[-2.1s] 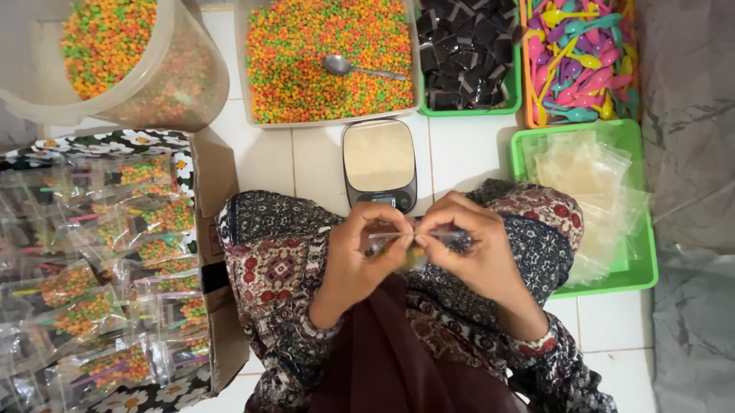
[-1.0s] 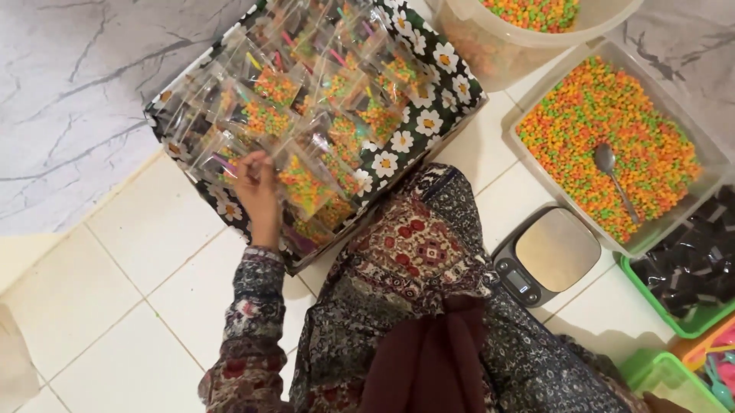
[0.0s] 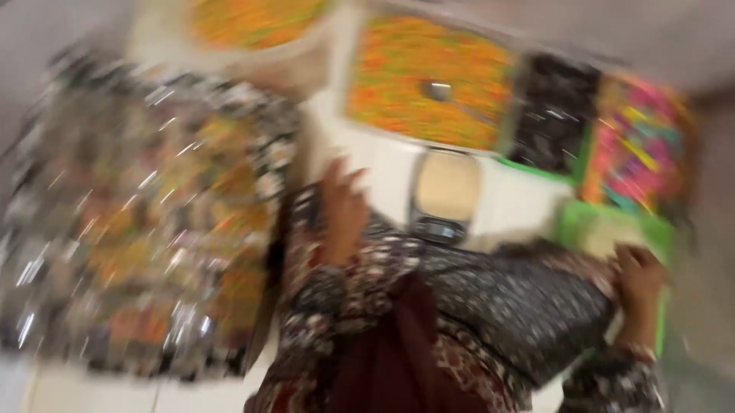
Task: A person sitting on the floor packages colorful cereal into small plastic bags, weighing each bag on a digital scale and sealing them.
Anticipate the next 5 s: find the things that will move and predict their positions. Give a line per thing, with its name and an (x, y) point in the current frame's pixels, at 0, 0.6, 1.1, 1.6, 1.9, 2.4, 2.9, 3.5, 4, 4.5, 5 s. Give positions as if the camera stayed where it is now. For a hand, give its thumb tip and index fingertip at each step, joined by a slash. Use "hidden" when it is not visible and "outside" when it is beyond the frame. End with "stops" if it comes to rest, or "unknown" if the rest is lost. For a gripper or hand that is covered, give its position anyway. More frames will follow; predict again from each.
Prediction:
small clear zip bag: hidden hidden (647, 264) (530, 276) (509, 269) (493, 285) (499, 286) (514, 284) (510, 282) (497, 273) (493, 280)
left hand: (364, 193)/(366, 171) (373, 192)/(373, 180) (366, 194)/(368, 180) (497, 297)/(553, 250) (510, 269)/(532, 226) (500, 272)/(503, 216) (514, 273)/(523, 229) (526, 267)/(536, 259) (521, 268)/(534, 261) (502, 274)/(513, 252) (501, 273)/(515, 255)
right hand: (622, 250)/(621, 250) (648, 289)/(674, 288) (658, 275)/(665, 273) (553, 261)/(560, 246) (541, 251)/(533, 236) (519, 290)/(530, 257) (529, 270)/(535, 261) (540, 276)/(530, 270) (532, 273)/(527, 269) (522, 274)/(517, 275) (517, 279)/(511, 276)

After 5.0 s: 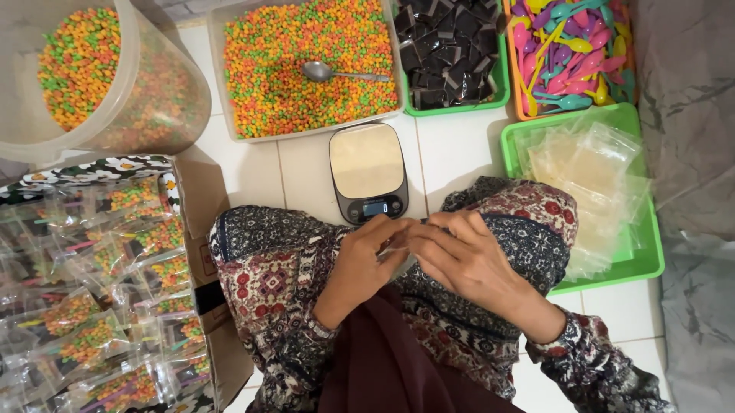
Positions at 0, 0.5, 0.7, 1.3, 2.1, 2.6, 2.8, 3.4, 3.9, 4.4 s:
small clear zip bag: (397, 252) (397, 247) (399, 248) (400, 248) (417, 226) (440, 193) (446, 155) (508, 82) (498, 101) (448, 180)
small pink plastic spoon: hidden hidden hidden hidden hidden hidden hidden hidden (621, 33) (519, 143)
left hand: (409, 241)/(415, 218) (417, 285)/(431, 209) (421, 281)/(431, 208) (414, 288)/(424, 210) (435, 258)/(436, 191) (458, 212)/(462, 170) (475, 173)/(464, 140) (537, 101)/(524, 67) (527, 124)/(518, 82) (476, 205)/(474, 150)
right hand: (415, 244)/(410, 243) (418, 255)/(407, 248) (411, 254)/(412, 251) (407, 254)/(413, 255) (422, 242)/(421, 240) (444, 223)/(443, 200) (525, 120)/(528, 111) (549, 42)/(552, 38) (593, 43)/(601, 42) (555, 148)/(559, 137)

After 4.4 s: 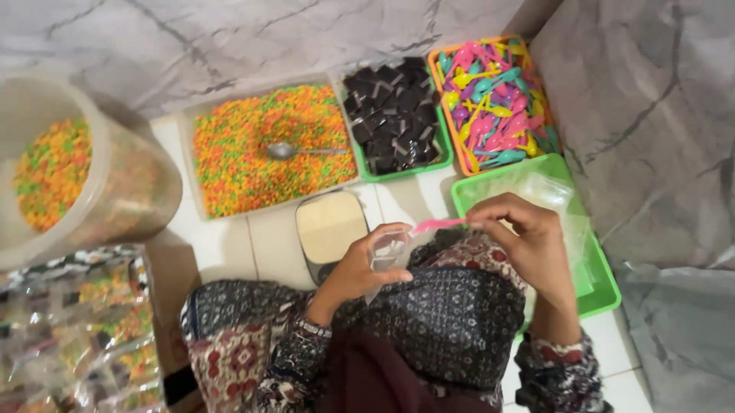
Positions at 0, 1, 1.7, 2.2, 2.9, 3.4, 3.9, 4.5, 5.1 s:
small clear zip bag: (388, 259) (331, 352) (334, 352) (252, 273) (231, 251) (224, 260) (223, 259) (228, 153) (170, 192)
small pink plastic spoon: (439, 225) (321, 362) (323, 366) (258, 277) (249, 259) (238, 268) (238, 268) hidden hidden
metal spoon: (300, 151) (300, 151) (300, 151) (300, 151) (304, 141) (276, 153) (263, 172) (256, 98) (290, 149)
left hand: (414, 281)/(408, 229) (348, 336)/(386, 322) (371, 358)/(377, 336) (279, 270)/(248, 236) (248, 246)/(215, 227) (246, 252)/(215, 232) (245, 248)/(212, 234) (255, 158)/(202, 129) (208, 178)/(144, 168)
right hand: (469, 226)/(469, 218) (358, 328)/(356, 337) (363, 334)/(365, 337) (348, 211)/(338, 209) (327, 143)/(324, 133) (285, 139)/(275, 141) (267, 147)/(260, 149) (250, 56)/(243, 51) (288, 123)/(279, 119)

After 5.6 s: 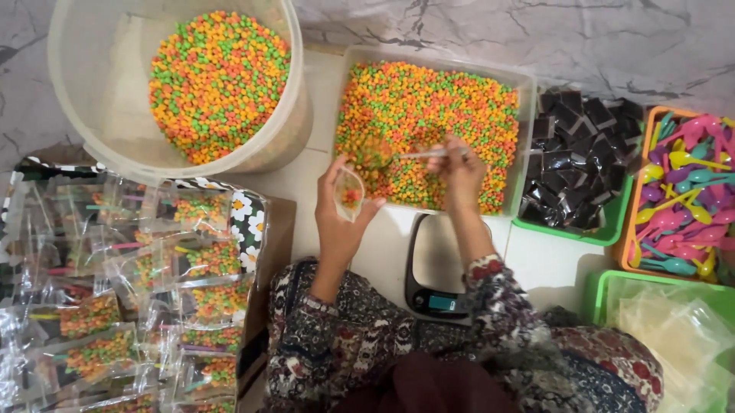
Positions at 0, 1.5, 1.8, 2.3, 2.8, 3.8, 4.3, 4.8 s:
small clear zip bag: (349, 193) (381, 162) (404, 154) (390, 150) (431, 173) (395, 147) (358, 162) (382, 168)
metal spoon: (407, 156) (451, 161) (463, 136) (465, 150) (457, 149) (442, 147) (442, 138) (455, 134)
left hand: (389, 199)/(341, 156) (409, 171)/(379, 125) (419, 171)/(395, 123) (407, 149)/(388, 118) (430, 176)/(429, 132) (411, 145)/(356, 90) (374, 164)/(323, 115) (391, 174)/(357, 122)
right hand: (455, 140)/(447, 135) (505, 144)/(502, 134) (526, 115)/(526, 98) (512, 155)/(516, 143) (461, 172)/(459, 152) (458, 166)/(458, 155) (471, 132)/(470, 127) (521, 114)/(502, 117)

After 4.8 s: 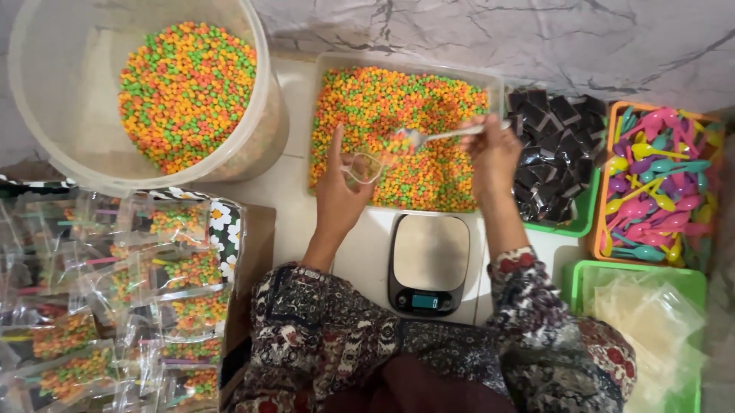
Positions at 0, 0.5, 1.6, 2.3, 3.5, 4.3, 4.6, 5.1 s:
small clear zip bag: (362, 172) (386, 152) (424, 217) (441, 288) (441, 288) (441, 288) (441, 288) (461, 323)
metal spoon: (436, 135) (438, 130) (407, 165) stops
left hand: (373, 178)/(337, 128) (396, 163)/(363, 105) (447, 247)/(421, 155) (343, 280)/(337, 249) (345, 286)/(341, 261) (345, 286)/(341, 262) (353, 290)/(351, 264) (465, 346)/(454, 273)
right hand: (497, 114)/(479, 117) (483, 128)/(471, 116) (446, 222)/(447, 217) (484, 268)/(486, 269) (532, 293)/(534, 287) (524, 297)/(525, 291) (472, 281)/(478, 270) (483, 326)/(483, 328)

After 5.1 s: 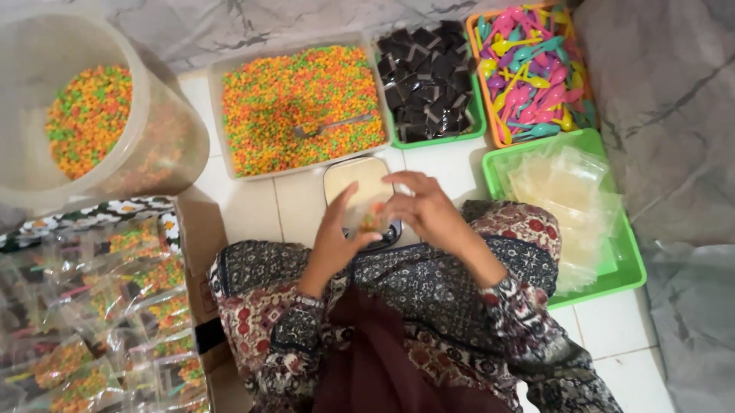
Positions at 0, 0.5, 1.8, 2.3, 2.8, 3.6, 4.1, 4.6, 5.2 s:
small clear zip bag: (370, 218) (378, 215) (413, 133) (392, 165) (384, 241) (378, 267) (375, 268) (372, 267) (372, 278)
dark chocolate sachet: hidden hidden (411, 57) (415, 102) (395, 234) (379, 265) (376, 266) (373, 266) (374, 271)
left hand: (384, 237)/(355, 182) (401, 244)/(400, 211) (436, 146)/(426, 122) (417, 180)/(407, 148) (405, 263)/(403, 221) (404, 278)/(402, 241) (398, 285)/(398, 248) (393, 287)/(399, 246) (398, 294)/(402, 245)
right hand: (386, 212)/(388, 214) (391, 223)/(390, 223) (401, 82)/(405, 79) (429, 102)/(427, 98) (416, 222)/(413, 224) (393, 257)/(385, 261) (391, 253)/(393, 262) (392, 274)/(378, 269) (400, 274)/(384, 265)

